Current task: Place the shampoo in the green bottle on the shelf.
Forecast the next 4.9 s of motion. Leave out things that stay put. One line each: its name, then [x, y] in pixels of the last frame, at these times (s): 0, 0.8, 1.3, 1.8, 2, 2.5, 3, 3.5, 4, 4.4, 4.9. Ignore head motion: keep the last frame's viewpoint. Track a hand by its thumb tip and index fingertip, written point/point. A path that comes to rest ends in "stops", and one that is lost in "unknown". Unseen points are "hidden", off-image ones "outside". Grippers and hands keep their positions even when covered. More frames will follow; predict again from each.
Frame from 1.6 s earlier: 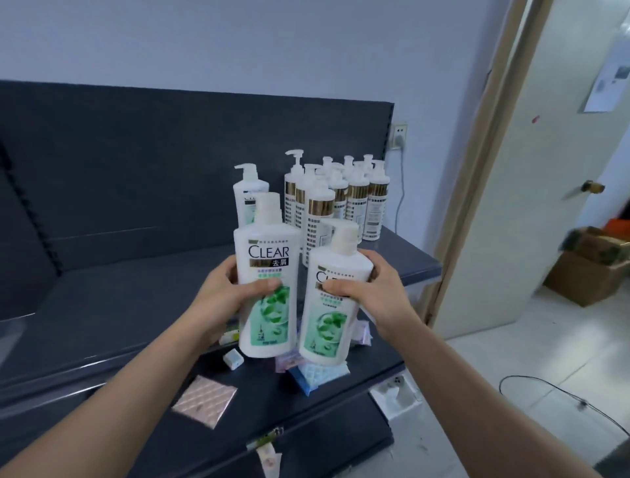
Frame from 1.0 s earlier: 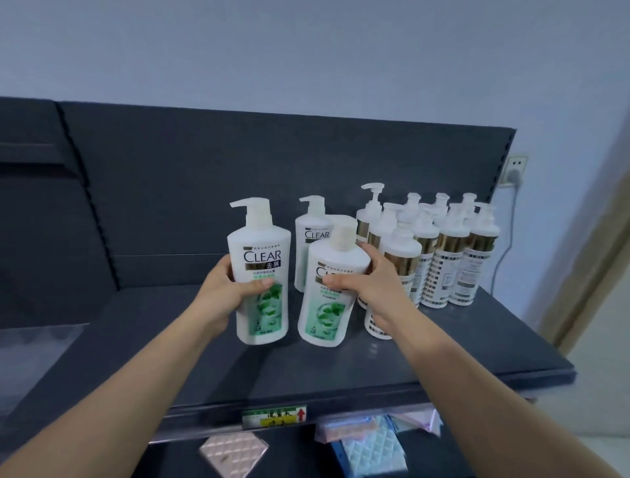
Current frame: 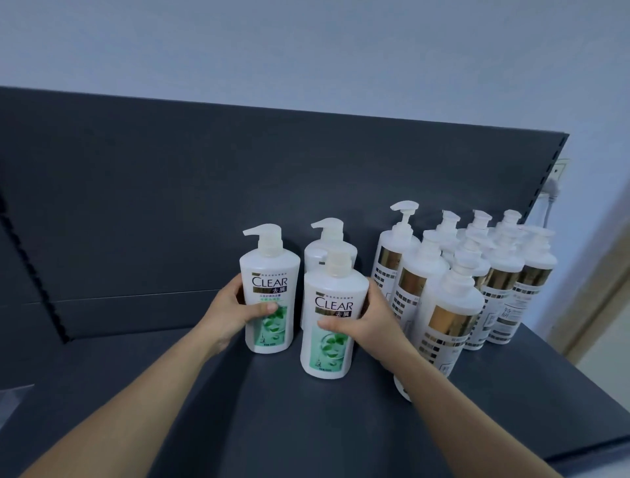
white and green Clear shampoo bottle: [270, 297] [273, 288] [273, 320] stops
left hand: [276, 311]/[270, 284] [282, 294]/[272, 275] [288, 368]/[269, 337] outside outside unknown
right hand: [318, 326]/[339, 286] [313, 318]/[341, 290] [357, 391]/[385, 342] outside outside unknown

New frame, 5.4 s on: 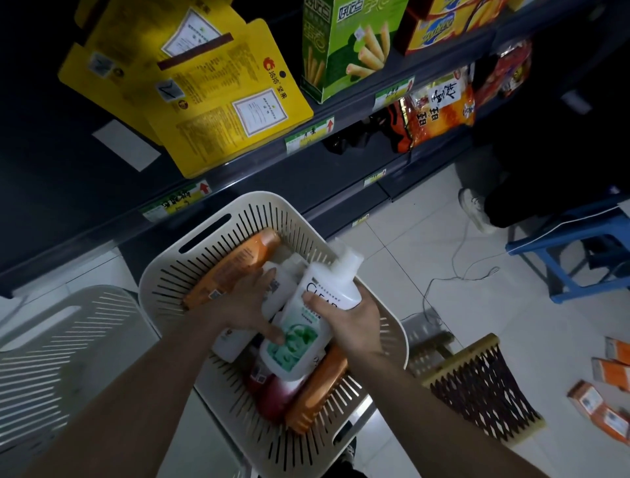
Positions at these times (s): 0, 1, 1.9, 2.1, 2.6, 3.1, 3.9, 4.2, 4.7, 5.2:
white and green Clear shampoo bottle: [256, 311] [250, 307] outside hidden hidden hidden hidden hidden hidden hidden
left hand: [284, 349]/[271, 269] [257, 317]/[249, 261] unknown
right hand: [304, 298]/[326, 284] [287, 320]/[313, 294] unknown

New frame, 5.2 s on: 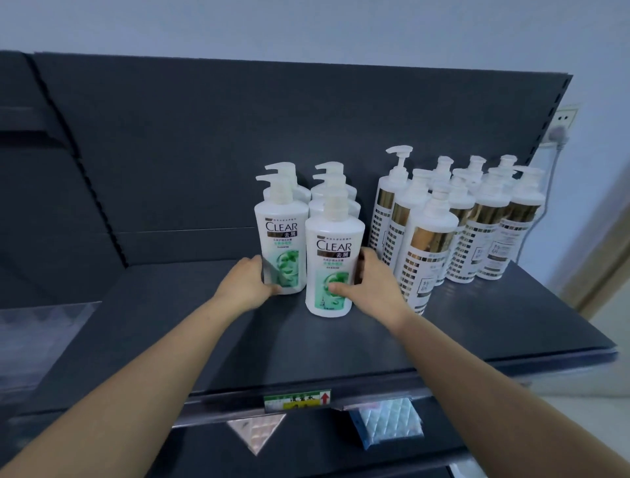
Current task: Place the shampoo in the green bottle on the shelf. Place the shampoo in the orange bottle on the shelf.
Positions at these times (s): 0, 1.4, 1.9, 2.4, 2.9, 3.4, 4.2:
left hand: [281, 287]/[268, 267] outside unknown
right hand: [327, 288]/[351, 256] outside unknown

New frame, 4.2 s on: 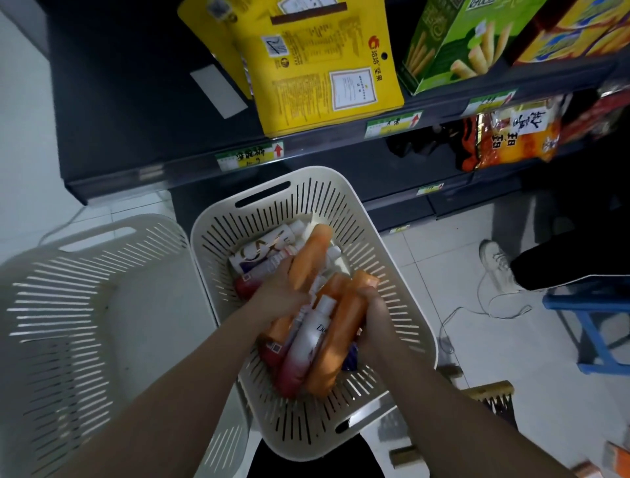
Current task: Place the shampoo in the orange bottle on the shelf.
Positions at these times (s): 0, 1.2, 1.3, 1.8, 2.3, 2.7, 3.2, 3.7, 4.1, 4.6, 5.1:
orange Rejoice shampoo bottle: [300, 279] [258, 303] [232, 321] hidden hidden hidden hidden hidden hidden hidden hidden
orange Rejoice shampoo bottle: [342, 333] [326, 317] [313, 329] outside hidden hidden hidden hidden hidden hidden hidden
left hand: [320, 297]/[312, 266] [255, 267]/[272, 270] [212, 277]/[240, 285] unknown
right hand: [350, 283]/[340, 292] [319, 243]/[302, 254] [293, 254]/[283, 254] outside unknown

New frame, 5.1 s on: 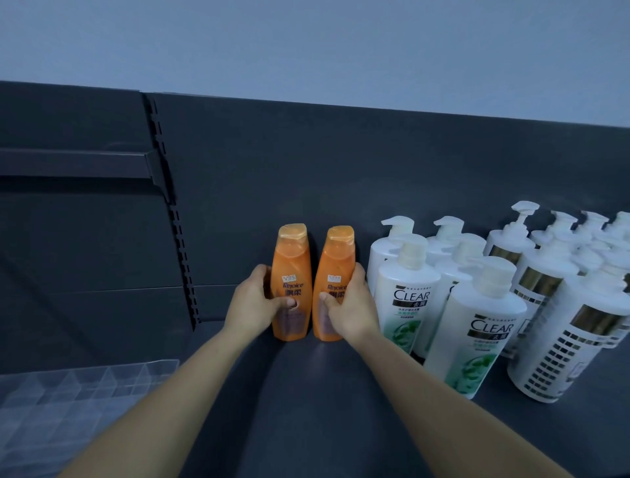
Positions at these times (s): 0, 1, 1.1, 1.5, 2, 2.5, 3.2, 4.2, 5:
left hand: [295, 301]/[279, 279] [284, 307]/[269, 282] [286, 324]/[273, 307] [324, 404]/[306, 372] outside unknown
right hand: [322, 292]/[351, 262] [328, 315]/[355, 295] [325, 328]/[349, 302] [363, 405]/[369, 354] outside unknown

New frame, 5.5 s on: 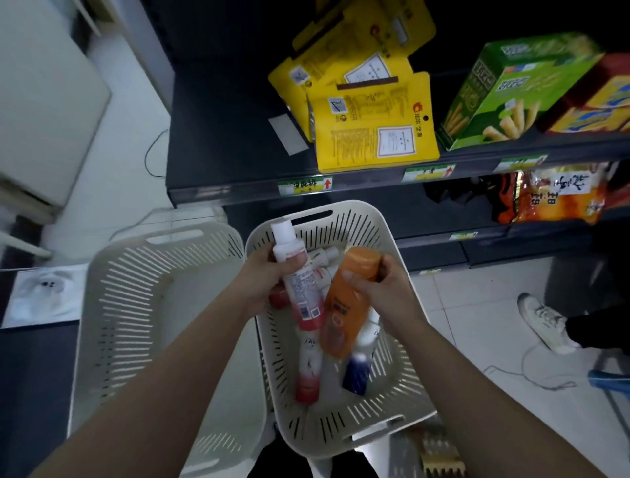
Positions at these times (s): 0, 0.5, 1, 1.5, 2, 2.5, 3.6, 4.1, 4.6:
orange Rejoice shampoo bottle: [348, 303] [292, 329] outside hidden hidden hidden hidden hidden hidden
white and pink Dove bottle: [299, 276] [207, 307] outside hidden hidden hidden hidden hidden hidden
left hand: [306, 260]/[303, 248] [138, 240]/[203, 245] outside unknown
right hand: [343, 275]/[357, 260] [265, 278]/[276, 251] outside unknown

